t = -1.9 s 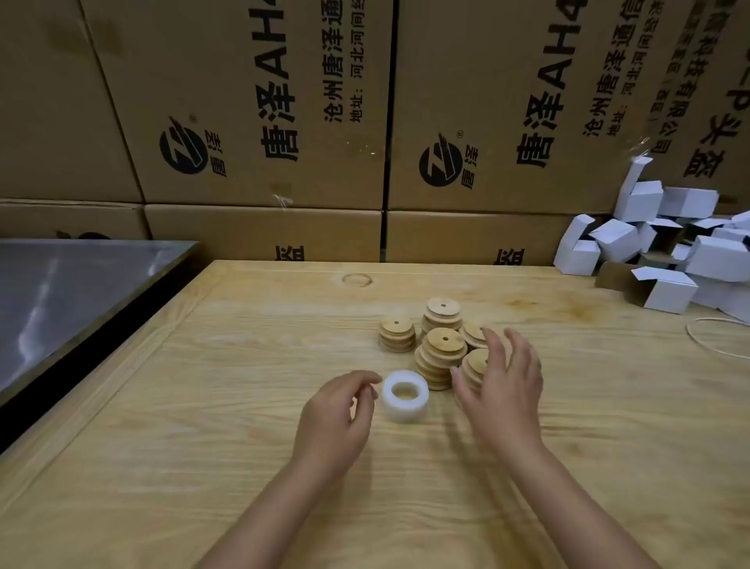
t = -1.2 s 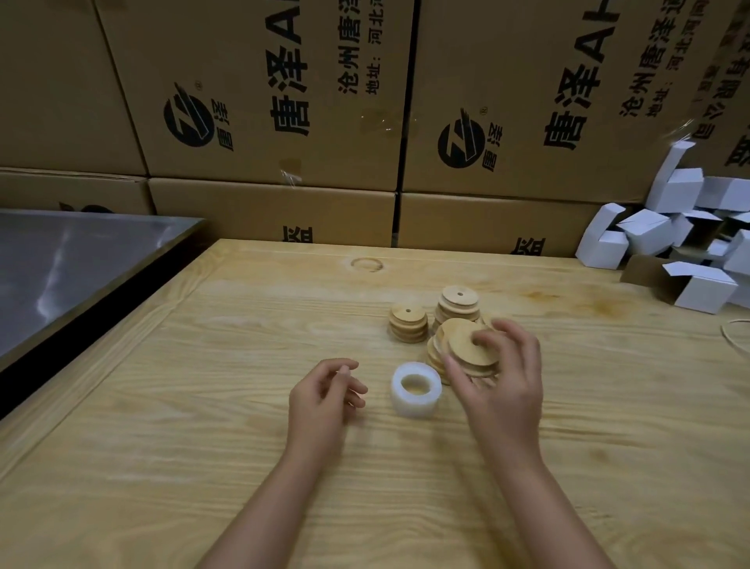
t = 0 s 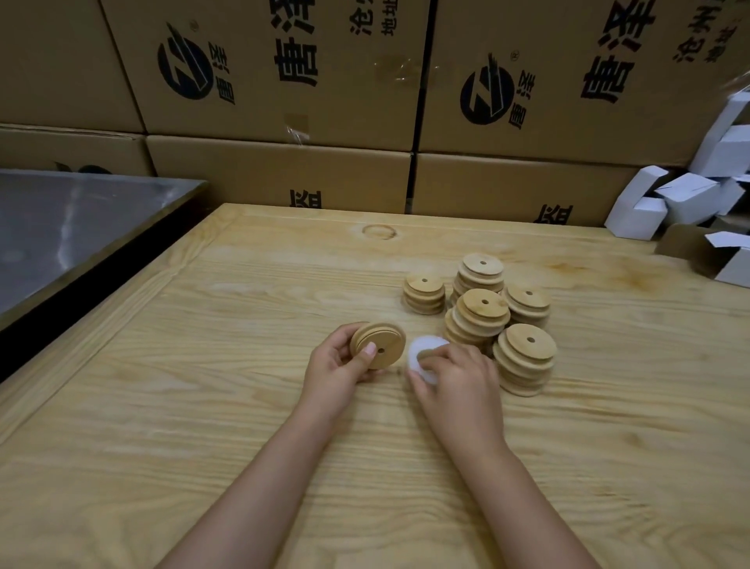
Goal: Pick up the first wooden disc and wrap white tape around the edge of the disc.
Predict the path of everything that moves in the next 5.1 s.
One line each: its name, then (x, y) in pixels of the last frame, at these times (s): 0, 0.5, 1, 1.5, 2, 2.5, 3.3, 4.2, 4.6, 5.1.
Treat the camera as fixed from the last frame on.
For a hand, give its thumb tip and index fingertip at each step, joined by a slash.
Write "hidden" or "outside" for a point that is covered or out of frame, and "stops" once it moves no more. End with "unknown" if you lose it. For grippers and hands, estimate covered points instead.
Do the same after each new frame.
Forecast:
round wooden disc with hole: (379, 345) (379, 348) (380, 349) (377, 350) (371, 346) (377, 350) (388, 352) stops
white translucent tape ring: (429, 353) (430, 345) (427, 343) (428, 355) (446, 323) (380, 370) (396, 357) stops
left hand: (373, 345)/(376, 330) (376, 347)/(379, 332) (376, 347)/(379, 333) (374, 347)/(378, 334) (368, 341)/(368, 320) (351, 323)/(377, 321) (382, 339)/(375, 341) (374, 343)/(369, 345) stops
right hand: (410, 380)/(423, 374) (422, 358)/(430, 357) (430, 350)/(428, 337) (429, 360)/(423, 364) (470, 330)/(455, 315) (390, 350)/(383, 342) (406, 342)/(403, 336) (409, 342)/(410, 338) stops

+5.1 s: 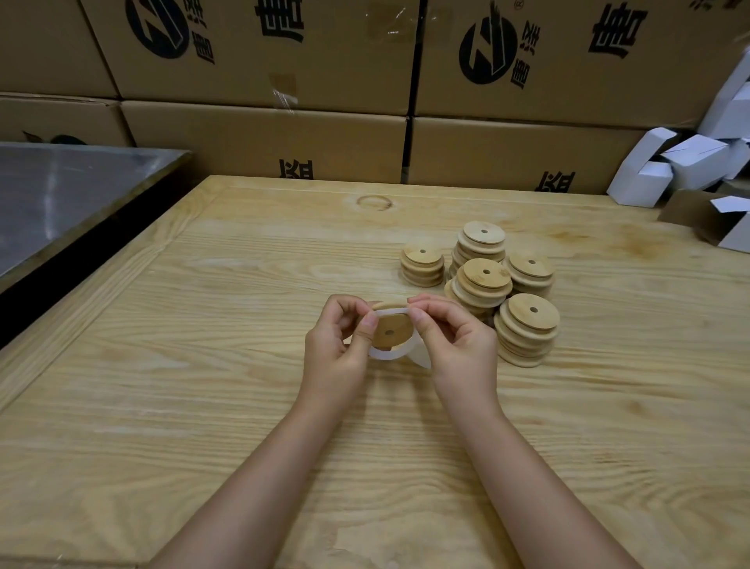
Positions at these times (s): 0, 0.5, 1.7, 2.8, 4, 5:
round wooden disc with hole: (389, 327) (388, 329) (415, 325) (400, 330) (385, 320) (381, 330)
white translucent tape ring: (390, 333) (391, 336) (414, 326) (400, 332) (385, 323) (382, 334)
left hand: (371, 313)/(369, 316) (368, 313)/(366, 317) (401, 333)/(408, 319) (403, 339)/(400, 326) (394, 333)/(381, 321) (390, 335)/(388, 313)
right hand: (410, 312)/(409, 312) (411, 313)/(410, 310) (438, 300)/(440, 304) (421, 305)/(421, 310) (407, 316)/(412, 315) (404, 318)/(406, 318)

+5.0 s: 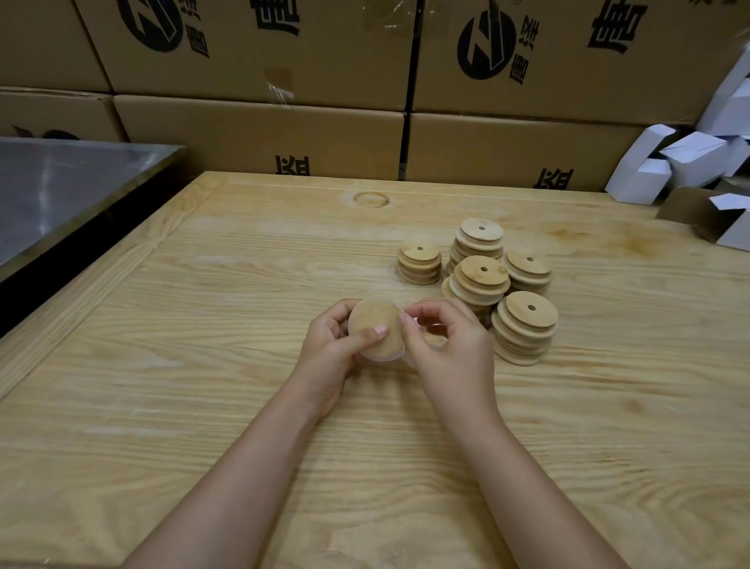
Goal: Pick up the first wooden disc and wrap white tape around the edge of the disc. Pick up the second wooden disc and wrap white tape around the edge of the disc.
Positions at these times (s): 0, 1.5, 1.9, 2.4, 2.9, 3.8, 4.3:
round wooden disc with hole: (377, 328) (364, 328) (364, 323) (351, 306) (302, 296) (297, 288) (297, 288)
white translucent tape ring: (379, 332) (364, 332) (365, 327) (351, 310) (302, 300) (297, 291) (297, 291)
round wooden disc with hole: (483, 272) (483, 272) (483, 272) (483, 272) (483, 272) (482, 280) (448, 277)
left hand: (387, 333)/(384, 311) (365, 314)/(382, 300) (367, 311)/(367, 286) (376, 332)/(339, 280) (324, 293)/(278, 285) (308, 300)/(292, 272) (370, 301)/(379, 296)
right hand: (400, 316)/(402, 316) (405, 319)/(400, 323) (400, 321)/(392, 299) (434, 309)/(425, 293) (429, 314)/(417, 299) (494, 307)/(491, 287) (466, 295)/(465, 279)

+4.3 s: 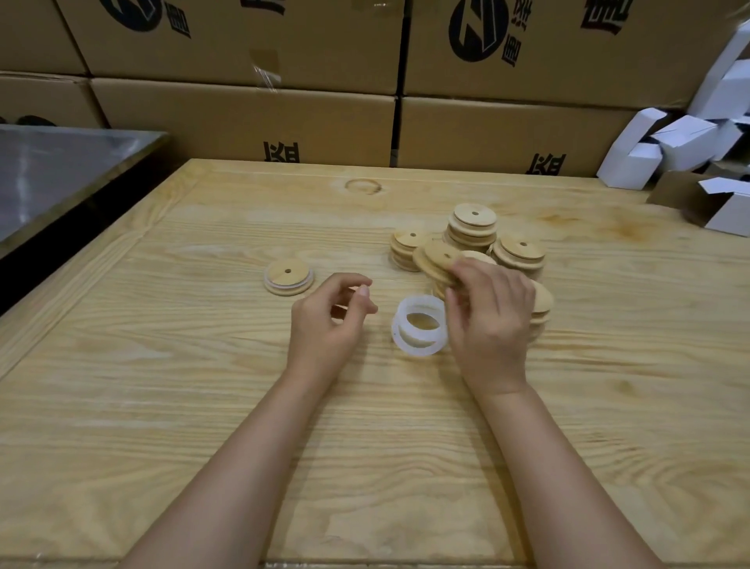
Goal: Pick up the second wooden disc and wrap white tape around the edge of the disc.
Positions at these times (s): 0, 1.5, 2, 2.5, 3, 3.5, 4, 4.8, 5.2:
round wooden disc with hole: (442, 262) (373, 293) (374, 295) (374, 294) (384, 293) (392, 299) (389, 300) (386, 295) (382, 293)
white translucent tape ring: (422, 317) (417, 317) (399, 324) (397, 314) (401, 303) (397, 305) (393, 304) (387, 300) (382, 296)
left hand: (364, 287)/(372, 283) (366, 294)/(370, 264) (369, 293)/(373, 267) (384, 293)/(378, 266) (389, 283)/(381, 273) (376, 288)/(378, 286) (369, 286)/(368, 290) (357, 278)/(357, 280) (352, 279)/(352, 281)
right hand: (460, 280)/(459, 263) (412, 311)/(428, 309) (393, 302)/(399, 307) (400, 292)/(403, 295) (407, 287)/(411, 285) stops

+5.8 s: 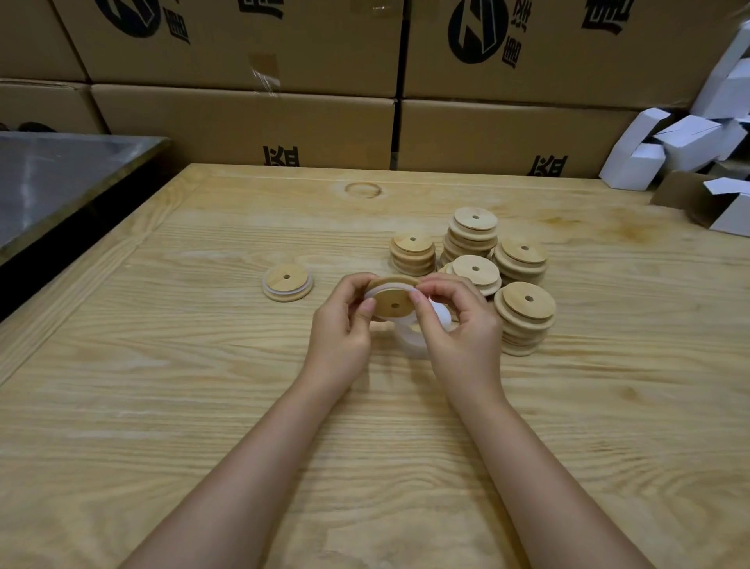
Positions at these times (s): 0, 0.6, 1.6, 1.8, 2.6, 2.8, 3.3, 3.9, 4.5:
round wooden disc with hole: (394, 298) (386, 296) (379, 291) (393, 291) (385, 301) (383, 304) (383, 293) stops
white translucent tape ring: (394, 303) (386, 300) (379, 295) (393, 293) (385, 304) (383, 307) (383, 296) stops
left hand: (371, 301)/(380, 280) (361, 296)/(370, 278) (359, 290)/(368, 276) (376, 294)/(377, 283) (382, 301)/(384, 285) (378, 301)/(383, 285) (380, 291)/(378, 277) (364, 290)/(375, 278) (366, 296)/(366, 286)

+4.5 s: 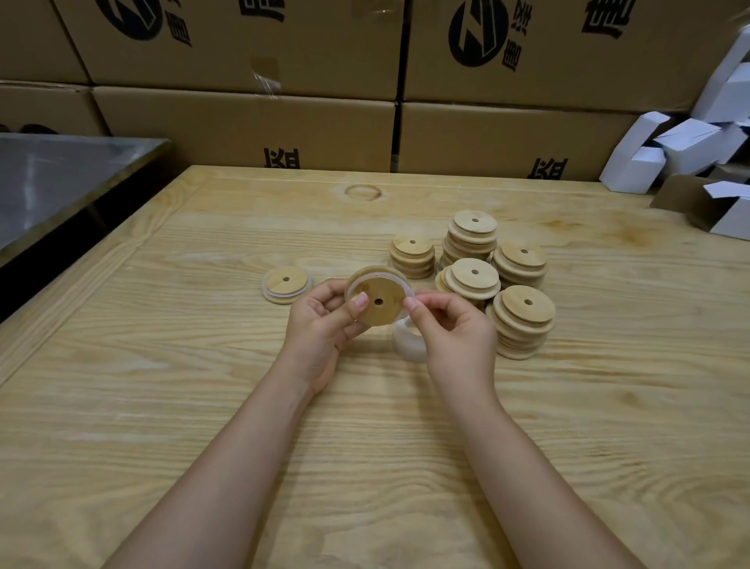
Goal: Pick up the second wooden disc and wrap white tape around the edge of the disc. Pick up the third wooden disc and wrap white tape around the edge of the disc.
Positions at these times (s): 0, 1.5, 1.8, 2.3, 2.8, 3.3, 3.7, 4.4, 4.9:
round wooden disc with hole: (379, 296) (355, 319) (353, 319) (361, 322) (362, 320) (363, 317) (371, 304) (268, 273) (282, 278)
white translucent tape ring: (379, 299) (354, 324) (352, 324) (359, 327) (360, 324) (361, 321) (371, 307) (268, 276) (282, 280)
left hand: (365, 300)/(366, 289) (353, 299)/(373, 304) (350, 298)/(367, 302) (359, 302)/(374, 309) (357, 302)/(371, 306) (353, 298)/(370, 300) (361, 287)/(369, 277) (289, 284)/(239, 263) (282, 296)/(257, 264)
right hand: (407, 300)/(410, 303) (393, 323)/(385, 321) (395, 325)/(382, 323) (392, 323)/(381, 322) (384, 323)/(380, 326) (395, 320)/(393, 324) (405, 310)/(398, 291) (412, 315)/(401, 299) (417, 311)/(404, 301)

